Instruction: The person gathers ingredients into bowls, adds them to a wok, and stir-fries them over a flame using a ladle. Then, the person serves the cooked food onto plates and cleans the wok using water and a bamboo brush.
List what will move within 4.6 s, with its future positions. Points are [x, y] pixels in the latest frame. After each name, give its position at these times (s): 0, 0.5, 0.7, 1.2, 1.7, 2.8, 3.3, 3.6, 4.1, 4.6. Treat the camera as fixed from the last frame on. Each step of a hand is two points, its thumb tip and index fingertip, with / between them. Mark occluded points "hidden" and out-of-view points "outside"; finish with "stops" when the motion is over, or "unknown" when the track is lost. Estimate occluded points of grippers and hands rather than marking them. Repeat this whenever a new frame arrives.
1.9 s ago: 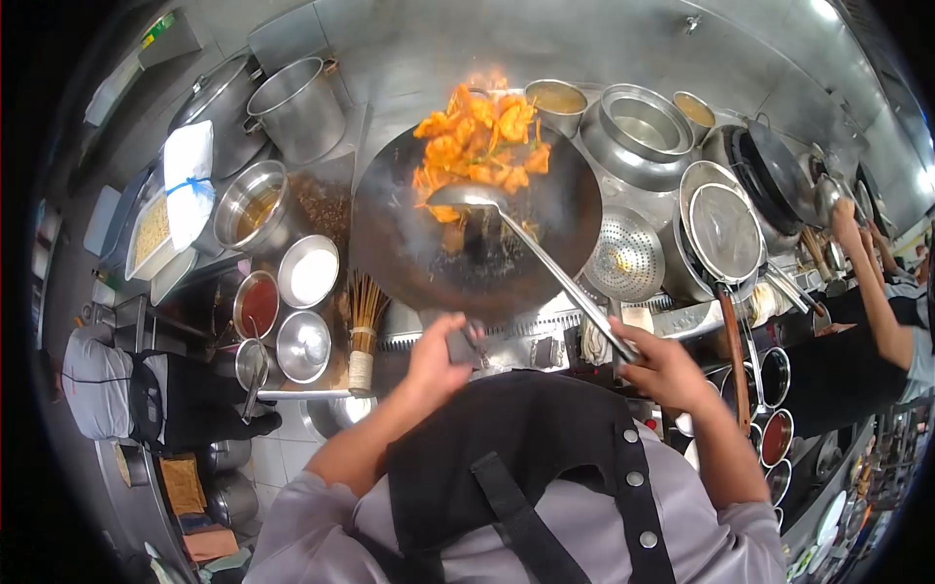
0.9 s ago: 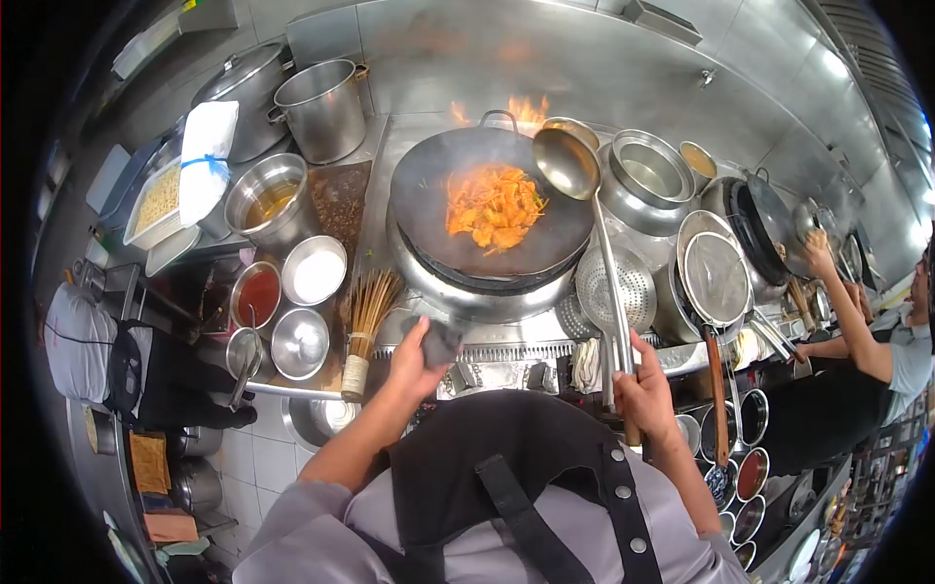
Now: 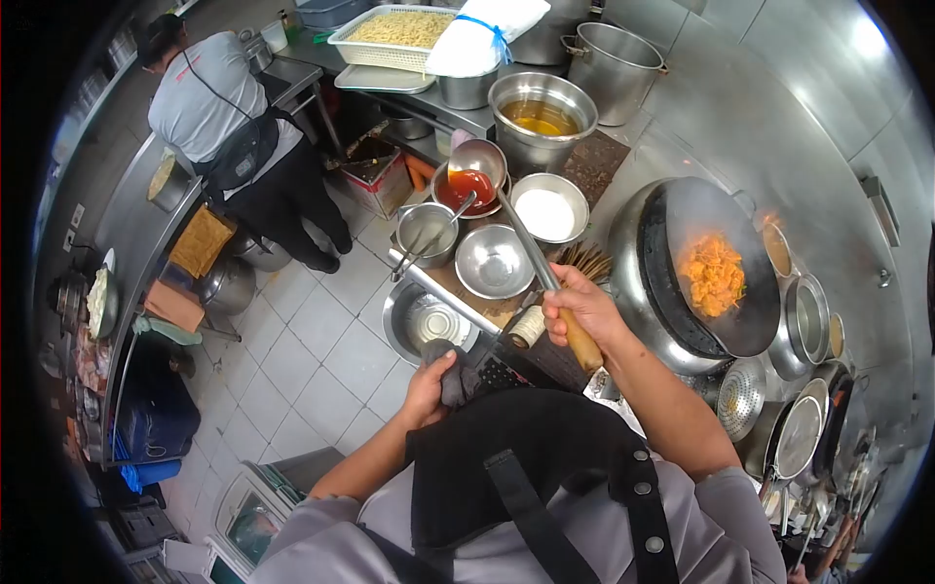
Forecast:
black wok: [720, 267] [720, 267] [720, 267] [720, 267] [725, 282] [722, 279] [725, 281] [707, 295] [724, 270] [712, 284]
long steel ladle with wooden grip: [526, 242] [558, 207] [692, 246] [763, 360] [763, 404] [755, 410] [759, 407] [758, 373] [742, 402] [758, 372]
dark gray cloth: [451, 374] [441, 357] [461, 361] [637, 357] [714, 353] [704, 349] [707, 351] [659, 397] [709, 330] [674, 381]
left hand: [449, 346]/[461, 347] [441, 334]/[448, 332] [462, 337]/[472, 340] [637, 317]/[648, 331] [728, 335]/[722, 333] [718, 329]/[714, 327] [722, 331]/[719, 329] [685, 368]/[681, 363] [725, 312]/[723, 313] [690, 362]/[686, 360]
right hand: [546, 295]/[542, 267] [624, 273]/[590, 253] [735, 336]/[697, 295] [737, 412]/[753, 388] [755, 495]/[766, 456] [746, 492]/[760, 455] [751, 499]/[762, 462] [734, 449]/[756, 418] [721, 489]/[739, 456] [740, 452]/[756, 420]

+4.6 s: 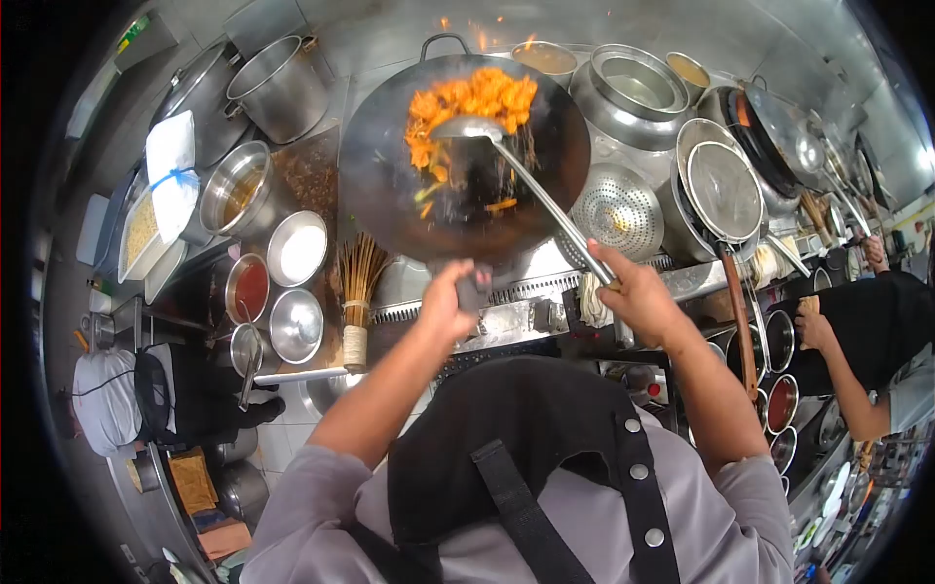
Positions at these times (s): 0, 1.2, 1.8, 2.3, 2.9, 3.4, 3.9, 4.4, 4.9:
black wok: [465, 161] [465, 192] [462, 168] [462, 171] [461, 170] [461, 172] [462, 171] [464, 174] [463, 159]
long steel ladle with wooden grip: [546, 200] [565, 235] [568, 251] [564, 235] [591, 185] [586, 184] [589, 174] [542, 195] [571, 191]
dark gray cloth: [472, 289] [453, 336] [442, 301] [443, 310] [448, 277] [450, 275] [449, 278] [468, 305] [456, 259]
left hand: [469, 260]/[467, 260] [448, 298]/[448, 302] [439, 267]/[437, 270] [438, 272]/[438, 273] [447, 247]/[443, 250] [450, 243]/[445, 245] [448, 244]/[444, 248] [466, 275]/[465, 273] [454, 229]/[454, 231]
right hand: [613, 292]/[600, 244] [640, 327]/[628, 269] [649, 351]/[633, 292] [649, 342]/[635, 284] [614, 327]/[626, 276] [617, 319]/[626, 267] [619, 318]/[632, 261] [607, 288]/[598, 245] [600, 322]/[612, 275]

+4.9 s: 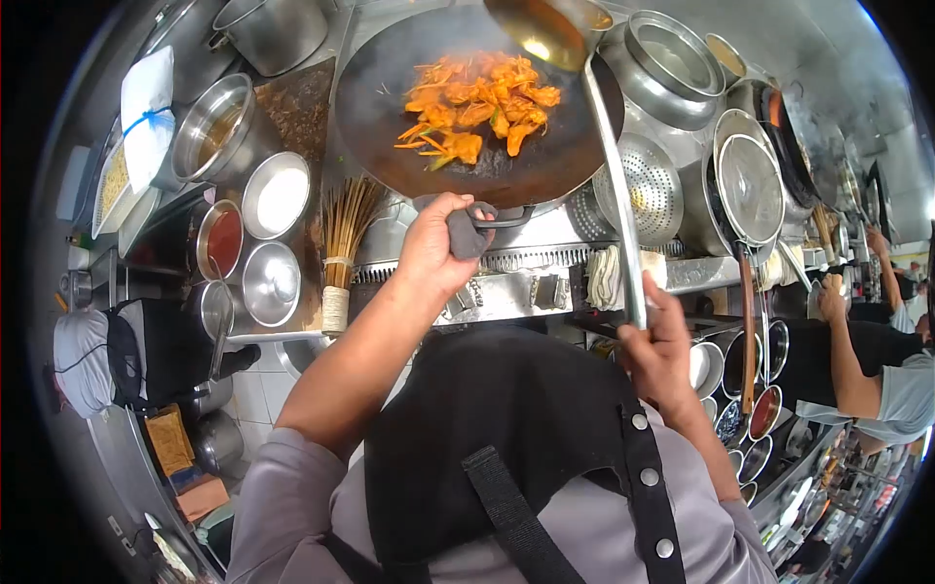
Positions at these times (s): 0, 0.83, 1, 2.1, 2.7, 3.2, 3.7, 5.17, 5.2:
black wok: [479, 107] [473, 89] [473, 89] [473, 89] [486, 89] [486, 123] [482, 121] [489, 94] [488, 91]
long steel ladle with wooden grip: [614, 168] [339, 224] [328, 224] [615, 141] [595, 209] [598, 207] [594, 241] [619, 234] [622, 229]
dark gray cloth: [465, 229] [360, 321] [338, 351] [362, 339] [478, 186] [466, 280] [454, 282] [475, 196] [476, 199]
left hand: [466, 193]/[465, 195] [348, 295]/[357, 289] [326, 334]/[336, 325] [340, 311]/[362, 301] [471, 148]/[477, 151] [461, 240]/[459, 234] [450, 239]/[450, 236] [473, 166]/[476, 170] [473, 164]/[476, 169]
right hand: [624, 326]/[644, 274] [387, 299]/[372, 245] [370, 296]/[357, 246] [614, 243]/[629, 192] [684, 327]/[668, 265] [682, 353]/[677, 288] [674, 376]/[668, 309] [705, 357]/[694, 298] [696, 347]/[686, 289]

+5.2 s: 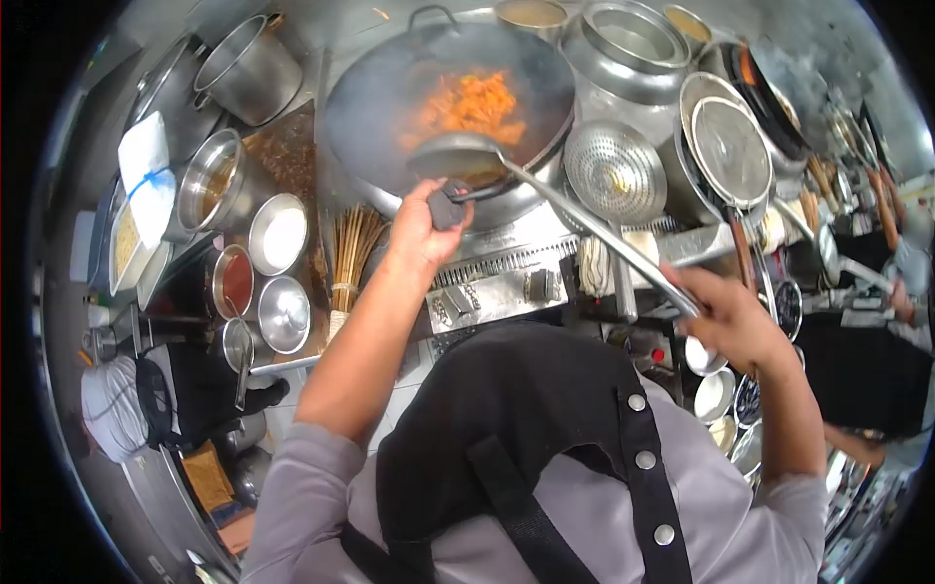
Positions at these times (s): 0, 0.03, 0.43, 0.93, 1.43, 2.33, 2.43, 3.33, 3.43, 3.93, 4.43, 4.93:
black wok: [450, 109] [450, 107] [444, 124] [444, 113] [425, 121] [431, 137] [442, 134] [441, 150] [430, 159] [597, 466] outside outside
long steel ladle with wooden grip: [577, 215] [581, 210] [563, 224] [565, 206] [601, 158] [550, 238] [550, 238] [520, 273] [499, 288] [568, 563] outside outside
dark gray cloth: [446, 206] [448, 208] [437, 236] [435, 223] [428, 235] [415, 294] [422, 293] [411, 296] [390, 289] [423, 493] outside outside
left hand: [438, 178]/[443, 182] [439, 177]/[444, 180] [432, 198]/[429, 201] [429, 188]/[432, 193] [417, 201]/[420, 201] [411, 259]/[409, 257] [415, 256]/[418, 256] [411, 265]/[420, 262] [391, 257]/[401, 256] [448, 481]/[448, 485] outside outside
right hand: [687, 323]/[666, 264] [678, 313]/[657, 257] [664, 334]/[646, 268] [673, 316]/[651, 248] [630, 275]/[632, 201] [582, 340]/[580, 324] [586, 325]/[592, 304] [525, 363]/[526, 341] [522, 392]/[510, 363] outside outside outside

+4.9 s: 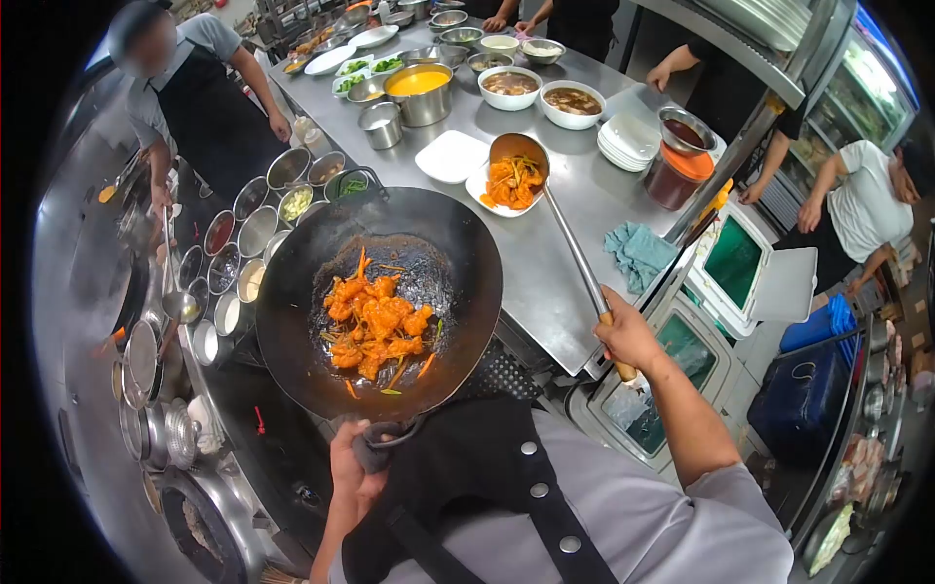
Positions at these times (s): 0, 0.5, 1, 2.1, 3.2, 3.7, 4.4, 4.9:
black wok: [380, 304] [370, 306] [350, 314] [284, 340] [345, 280] [336, 291] [333, 300] [324, 302]
long steel ladle with wooden grip: [571, 242] [573, 229] [539, 269] [302, 418] [472, 202] [499, 204] [493, 197] [454, 266]
dark gray cloth: [371, 448] [357, 446] [338, 443] [284, 436] [323, 404] [324, 412] [321, 420] [321, 425]
left hand: [361, 419]/[372, 410] [346, 417]/[359, 407] [328, 415]/[340, 408] [278, 415]/[285, 407] [320, 374]/[328, 365] [317, 384]/[330, 374] [310, 393]/[324, 383] [313, 396]/[325, 393]
right hand: [597, 328]/[596, 289] [600, 328]/[606, 280] [580, 380]/[577, 329] [311, 499]/[320, 462] [554, 237]/[526, 218] [532, 272]/[532, 232] [542, 273]/[533, 229] [509, 353]/[504, 308]

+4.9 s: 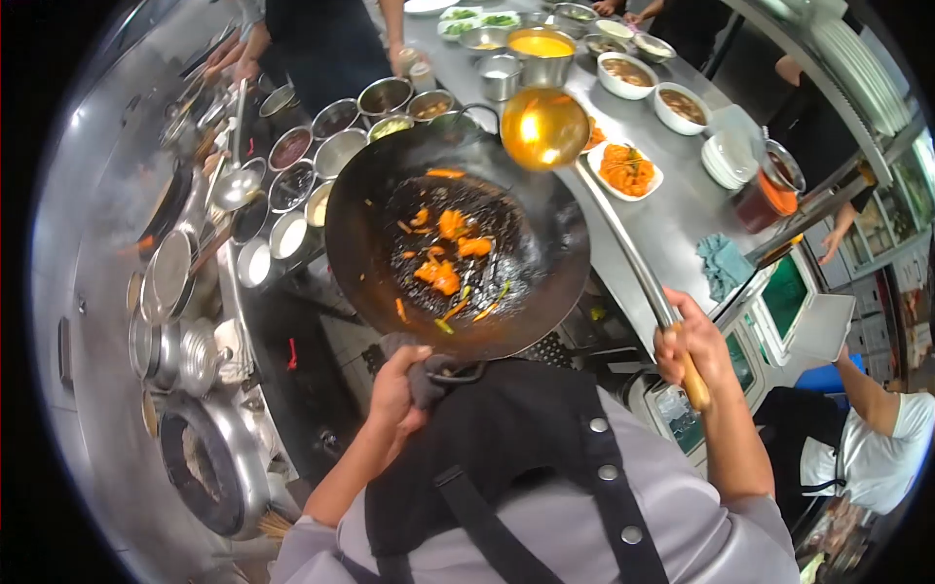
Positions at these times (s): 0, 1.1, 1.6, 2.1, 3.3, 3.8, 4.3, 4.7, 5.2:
black wok: [457, 241] [464, 245] [461, 237] [425, 224] [392, 260] [390, 258] [372, 250] [384, 265] [476, 251]
long steel ladle with wooden grip: [619, 237] [627, 183] [664, 178] [579, 300] [497, 346] [438, 342] [416, 431] [505, 373] [625, 348]
dark gray cloth: [422, 378] [405, 374] [408, 371] [403, 358] [351, 383] [349, 378] [351, 369] [357, 384] [429, 385]
left hand: [422, 345]/[433, 342] [409, 342]/[421, 336] [411, 337]/[423, 331] [405, 328]/[408, 322] [355, 362]/[352, 341] [353, 358]/[347, 337] [355, 349]/[344, 324] [357, 363]/[348, 346] [434, 357]/[419, 344]
right hand: [667, 331]/[658, 288] [638, 258]/[644, 212] [677, 251]/[679, 218] [620, 403]/[621, 340] [546, 435]/[539, 385] [528, 473]/[501, 414] [472, 568]/[474, 487] [597, 474]/[567, 419] [723, 446]/[674, 398]

